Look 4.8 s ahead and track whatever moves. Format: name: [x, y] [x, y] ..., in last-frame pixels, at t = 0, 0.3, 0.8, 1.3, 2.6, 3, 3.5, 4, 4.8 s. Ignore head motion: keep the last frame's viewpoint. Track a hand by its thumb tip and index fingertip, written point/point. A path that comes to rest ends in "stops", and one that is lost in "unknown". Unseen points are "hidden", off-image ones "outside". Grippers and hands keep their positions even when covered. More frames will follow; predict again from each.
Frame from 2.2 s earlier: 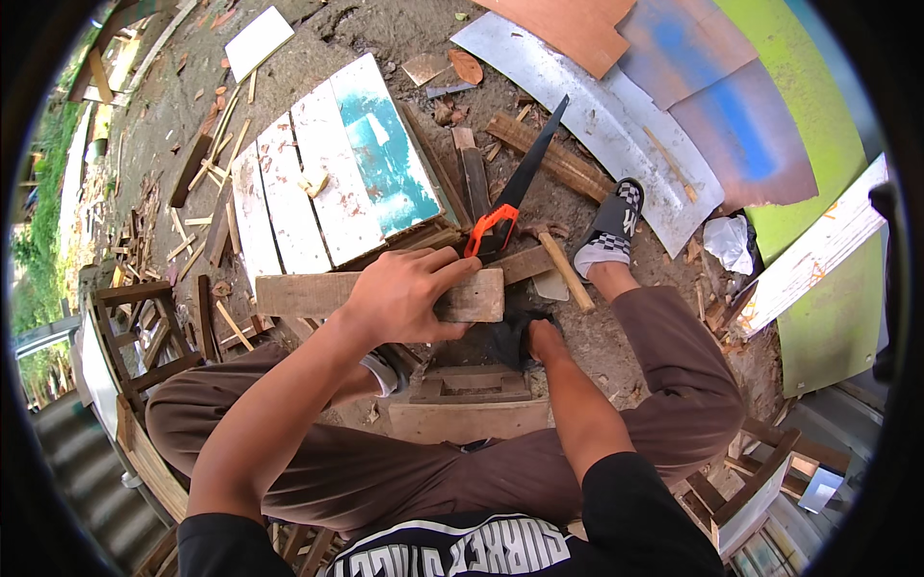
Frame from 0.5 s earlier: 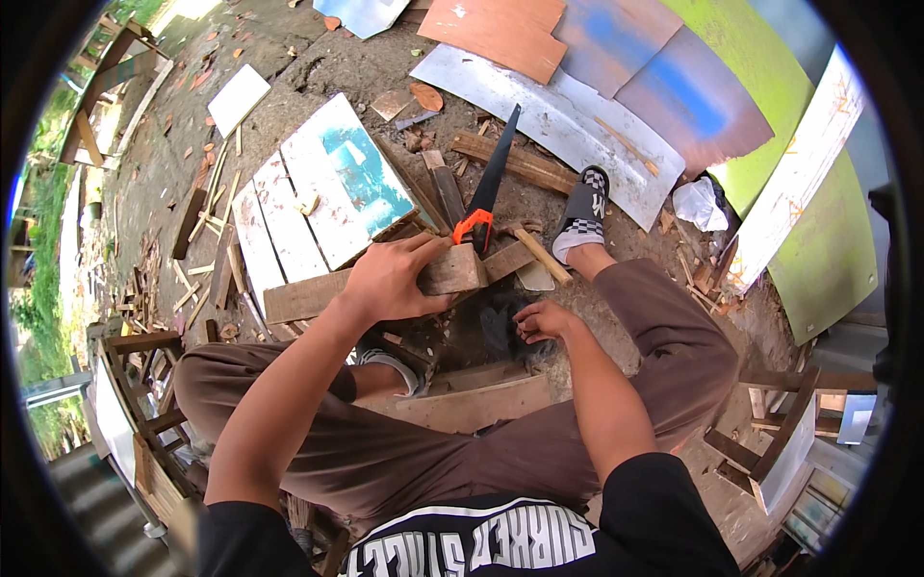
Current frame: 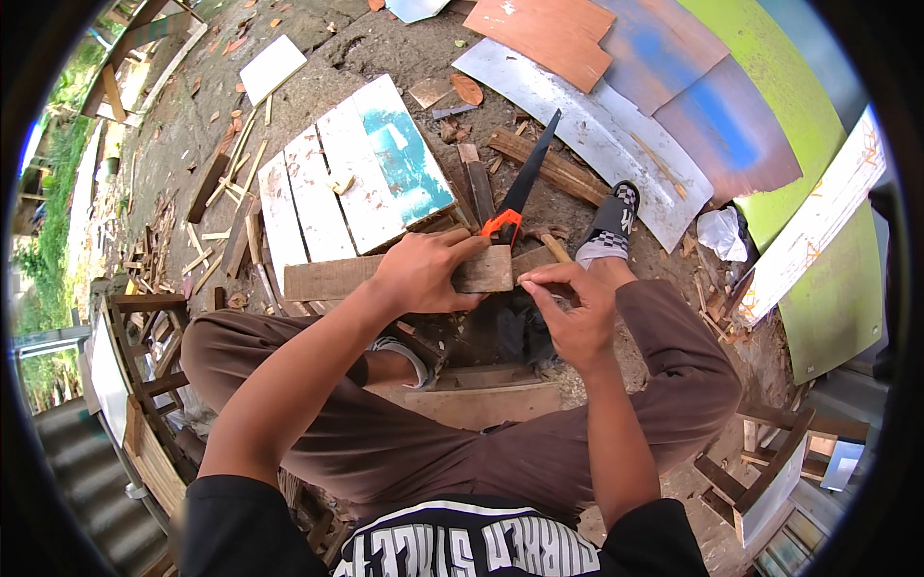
claw hammer with wooden handle: [557, 251] [557, 251] [557, 251] [557, 251] [557, 251] [557, 251] [556, 265] [652, 225] [577, 301]
small metal nail: [520, 281] [510, 265] [508, 266] [503, 272] [505, 275] [509, 276] [509, 280] hidden hidden
left hand: [476, 297]/[482, 239] [477, 299]/[483, 240] [480, 301]/[485, 242] [488, 301]/[512, 251] [498, 286]/[504, 265] [503, 289]/[496, 277] [504, 288]/[497, 277] [507, 287]/[501, 278] [502, 287]/[505, 275]
right hand: [530, 283]/[534, 276] [519, 272]/[520, 265] [517, 278]/[518, 269] [512, 284]/[508, 276] [513, 285]/[509, 277] [573, 233]/[574, 233] [554, 257]/[554, 277] [610, 266]/[637, 246] [580, 327]/[586, 297]

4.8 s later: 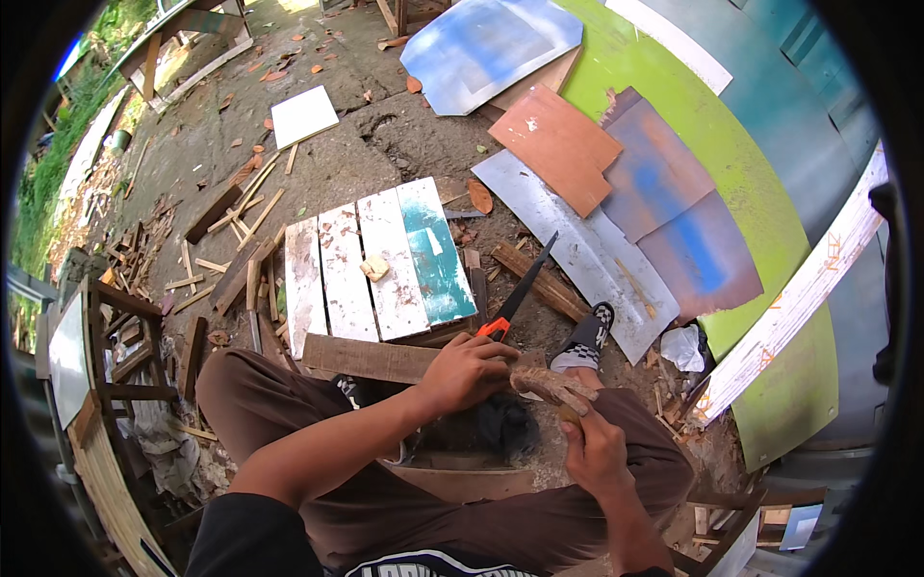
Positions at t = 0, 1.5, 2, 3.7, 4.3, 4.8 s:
claw hammer with wooden handle: [564, 404] [572, 399] [572, 403] [593, 425] [607, 430] [601, 426]
left hand: [501, 387]/[506, 378] [502, 395]/[516, 339] [503, 397]/[512, 338] [491, 396]/[501, 350] [484, 390]/[491, 347] [484, 388]/[486, 349]
right hand: [566, 424]/[573, 401] [582, 415]/[582, 391] [571, 417]/[572, 397] [574, 436]/[569, 428] [588, 419]/[574, 428] [583, 417]/[567, 418]

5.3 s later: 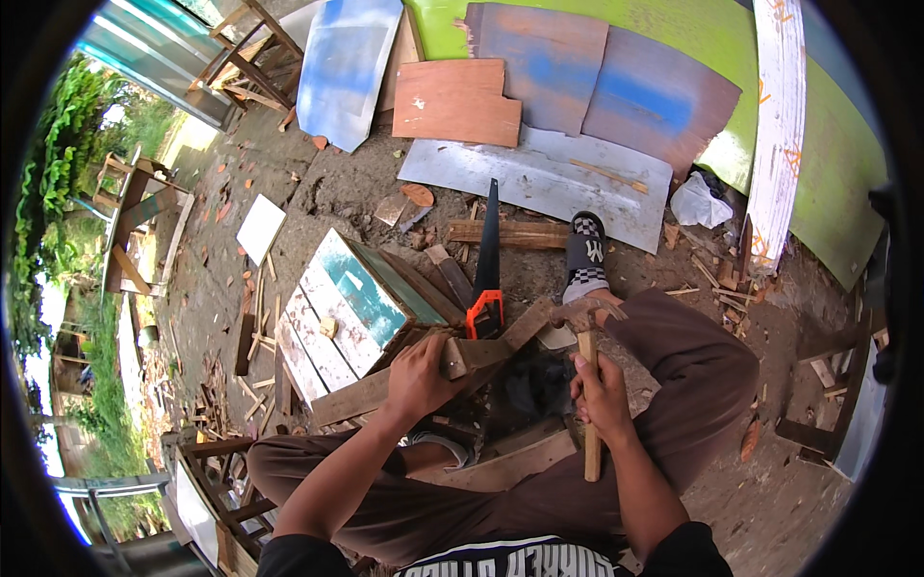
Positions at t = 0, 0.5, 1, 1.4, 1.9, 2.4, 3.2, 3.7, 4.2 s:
claw hammer with wooden handle: [588, 364] [584, 366] [584, 365] [578, 367] [498, 352] [494, 349] [493, 349] [492, 348] [502, 339]
right hand: [578, 358]/[570, 363] [573, 359]/[567, 365] [574, 359]/[567, 365] [553, 363]/[561, 365] [469, 381]/[477, 327] [479, 376]/[477, 330] [481, 377]/[481, 325] [479, 376]/[479, 327] [492, 371]/[489, 331]

